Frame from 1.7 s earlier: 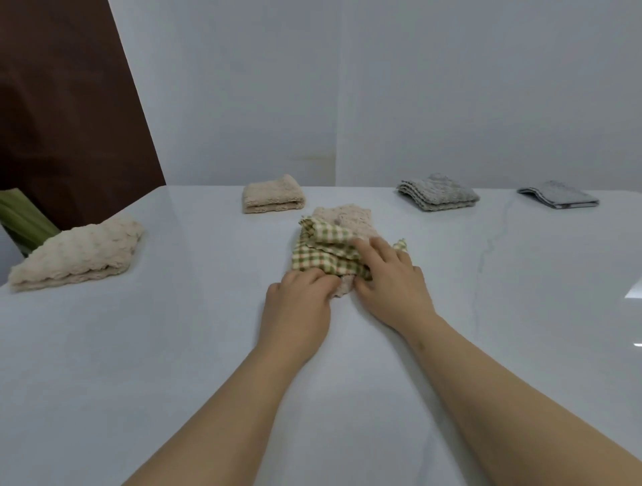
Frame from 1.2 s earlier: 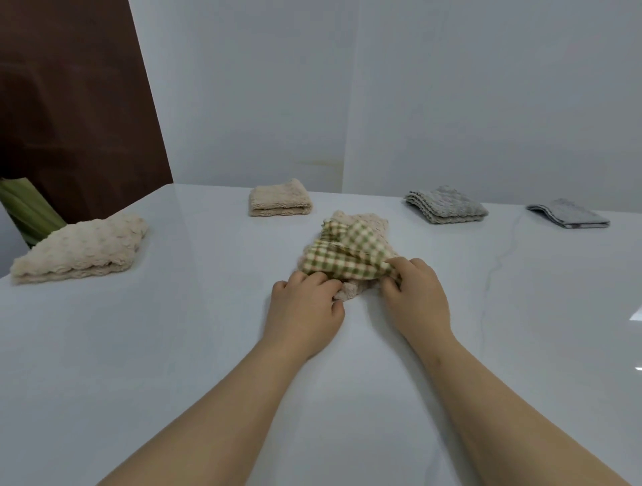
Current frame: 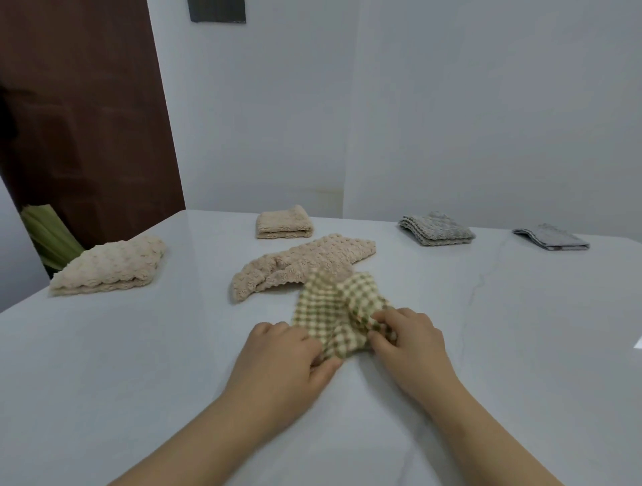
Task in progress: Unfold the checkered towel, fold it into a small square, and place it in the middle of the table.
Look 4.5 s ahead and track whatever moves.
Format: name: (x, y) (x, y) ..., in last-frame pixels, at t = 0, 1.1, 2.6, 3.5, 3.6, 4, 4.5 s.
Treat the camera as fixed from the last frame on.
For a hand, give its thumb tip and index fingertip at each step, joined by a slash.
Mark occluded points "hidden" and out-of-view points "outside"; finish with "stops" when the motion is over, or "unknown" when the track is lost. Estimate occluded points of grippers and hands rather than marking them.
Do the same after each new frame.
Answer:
green checkered towel: (339, 313) (329, 353) (340, 356) (326, 405) (331, 403) (338, 393) (335, 383)
left hand: (338, 353)/(308, 367) (315, 348)/(314, 340) (289, 329)/(293, 314) (302, 342)/(302, 320) (303, 351)/(308, 319) (310, 345)/(316, 316) (313, 351)/(306, 312)
right hand: (371, 319)/(367, 311) (382, 323)/(380, 326) (404, 333)/(409, 317) (388, 312)/(392, 304) (379, 326)/(387, 317) (410, 310)/(396, 304) (371, 324)/(371, 295)

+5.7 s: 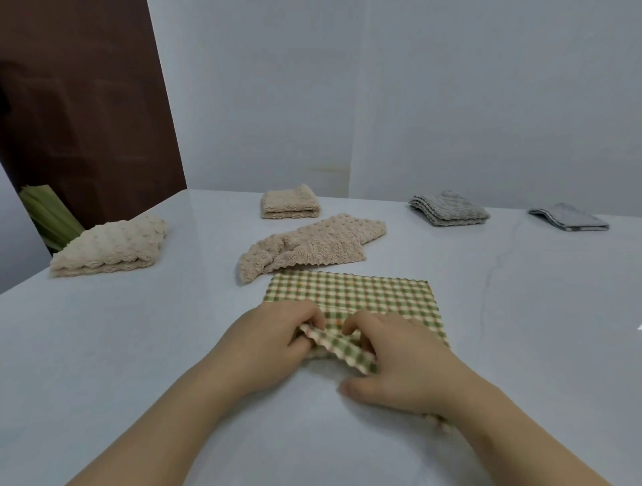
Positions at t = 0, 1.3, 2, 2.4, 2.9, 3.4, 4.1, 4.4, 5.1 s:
green checkered towel: (351, 316) (356, 318) (353, 332) (351, 339) (348, 328) (348, 335) (354, 318) (351, 303) (353, 337)
left hand: (315, 327)/(326, 328) (292, 291)/(283, 298) (281, 284)/(281, 283) (283, 292)/(278, 294) (277, 280)/(273, 282) (276, 302)/(268, 294) (266, 291)/(267, 284) (260, 259)/(262, 263) (275, 298)/(283, 299)
right hand: (339, 370)/(338, 327) (418, 297)/(418, 306) (421, 289)/(421, 295) (408, 304)/(414, 311) (418, 298)/(423, 300) (410, 309)/(419, 303) (429, 274)/(438, 271) (435, 268)/(453, 270) (428, 294)/(430, 278)

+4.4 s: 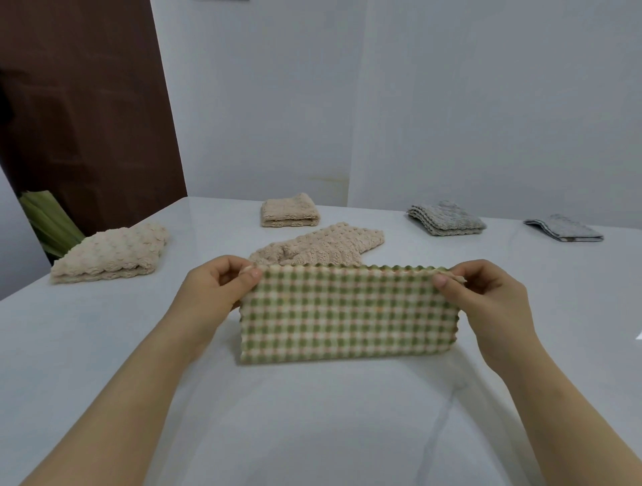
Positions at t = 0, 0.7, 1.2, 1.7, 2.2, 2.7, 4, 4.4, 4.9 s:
green checkered towel: (349, 313) (351, 346) (359, 333) (357, 325) (359, 319) (364, 325) (325, 328) (333, 328) (341, 341)
left hand: (260, 268)/(262, 272) (274, 306)/(282, 307) (341, 322)/(339, 284) (390, 347)/(380, 306) (399, 374)/(401, 333) (343, 334)/(342, 304) (291, 307)/(301, 292) (319, 319)/(321, 291) (325, 327)/(295, 303)
right hand: (431, 278)/(449, 281) (425, 303)/(427, 287) (412, 314)/(429, 278) (438, 307)/(437, 282) (433, 305)/(443, 272) (422, 292)/(438, 277) (351, 310)/(344, 309) (347, 314)/(339, 295) (364, 332)/(378, 335)

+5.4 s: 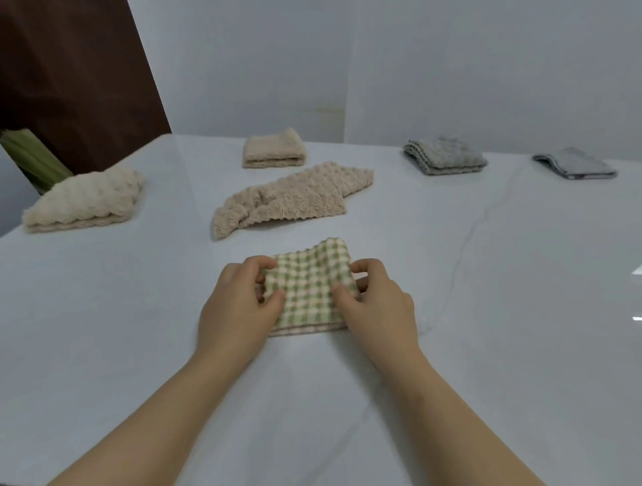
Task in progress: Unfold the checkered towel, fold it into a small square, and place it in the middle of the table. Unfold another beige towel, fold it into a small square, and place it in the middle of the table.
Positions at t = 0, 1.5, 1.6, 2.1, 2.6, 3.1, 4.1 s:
green checkered towel: (309, 289) (517, 461) (515, 461) (500, 389) stops
beige textured towel: (293, 197) (293, 197) (293, 197) (293, 197) (293, 197) (284, 208) (283, 233)
left hand: (279, 285)/(276, 260) (479, 393)/(462, 361) (456, 374)/(437, 349) (307, 277)/(308, 261) (243, 223)/(242, 199) (223, 232)/(228, 223) (207, 236)/(199, 253)
right hand: (337, 278)/(346, 262) (589, 424)/(587, 394) (584, 395)/(574, 364) (376, 292)/(372, 276) (286, 238)/(307, 202) (283, 224)/(287, 220) (267, 260)/(268, 263)

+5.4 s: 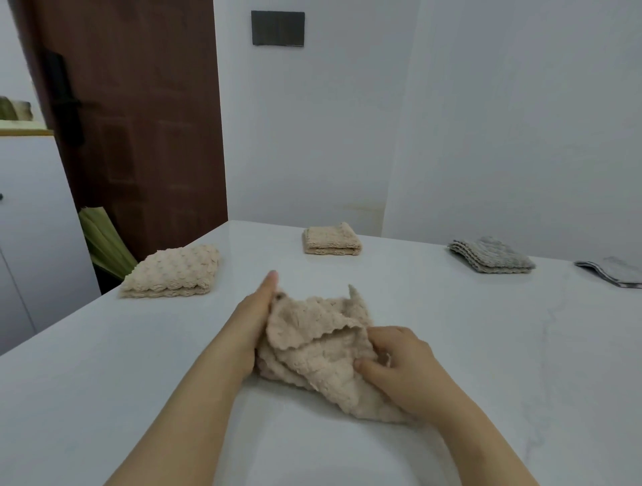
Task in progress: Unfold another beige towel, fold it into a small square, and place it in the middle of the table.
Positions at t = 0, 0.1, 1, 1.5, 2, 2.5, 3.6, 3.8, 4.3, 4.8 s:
beige textured towel: (326, 351) (331, 351) (345, 372) (335, 375) (347, 365) (335, 373) (298, 398) (304, 395) (302, 371) (300, 374)
left hand: (283, 270)/(302, 298) (308, 273)/(310, 307) (271, 310)/(275, 296) (278, 310)/(257, 280) (338, 358)/(330, 318) outside/(335, 382) (187, 352)/(200, 366) (196, 334)/(200, 343) (218, 324)/(211, 323) (221, 330)/(222, 329)
right hand: (352, 356)/(377, 367) (370, 335)/(382, 349) (429, 346)/(421, 340) (362, 343)/(354, 340) (383, 345)/(380, 332) (358, 390)/(356, 370) (414, 405)/(412, 412) (413, 366)/(416, 364) (385, 332)/(379, 339) (374, 339)/(371, 339)

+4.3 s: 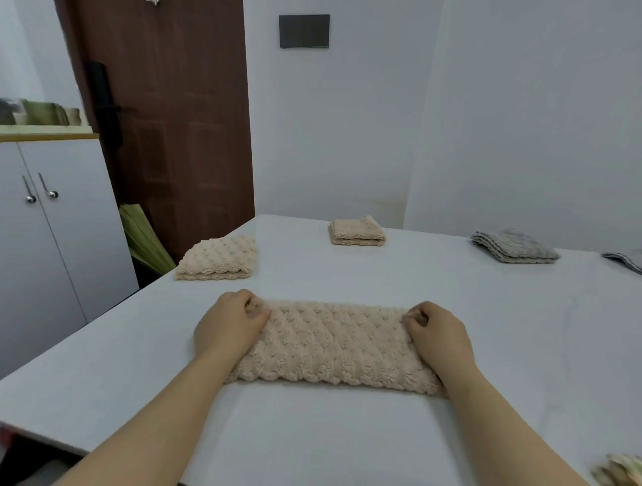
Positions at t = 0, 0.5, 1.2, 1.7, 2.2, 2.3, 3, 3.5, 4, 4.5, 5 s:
beige textured towel: (336, 345) (335, 346) (327, 346) (335, 350) (330, 342) (330, 334) (328, 340) (340, 330) (340, 341) (361, 338) (377, 329)
left hand: (265, 300)/(258, 300) (267, 305)/(269, 304) (250, 291)/(250, 288) (264, 306)/(262, 301) (252, 287)/(251, 287) (248, 282)/(247, 281) (258, 286)/(256, 295) (253, 289)/(260, 281) (254, 292)/(267, 287) (371, 341)/(366, 308) (401, 336)/(385, 307)
right hand: (413, 311)/(407, 317) (403, 317)/(399, 317) (398, 307)/(395, 305) (414, 316)/(408, 315) (417, 299)/(414, 301) (418, 298)/(414, 299) (407, 304)/(406, 306) (422, 287)/(426, 288) (423, 306)/(435, 285) (449, 322)/(455, 299) (463, 302)/(460, 306)

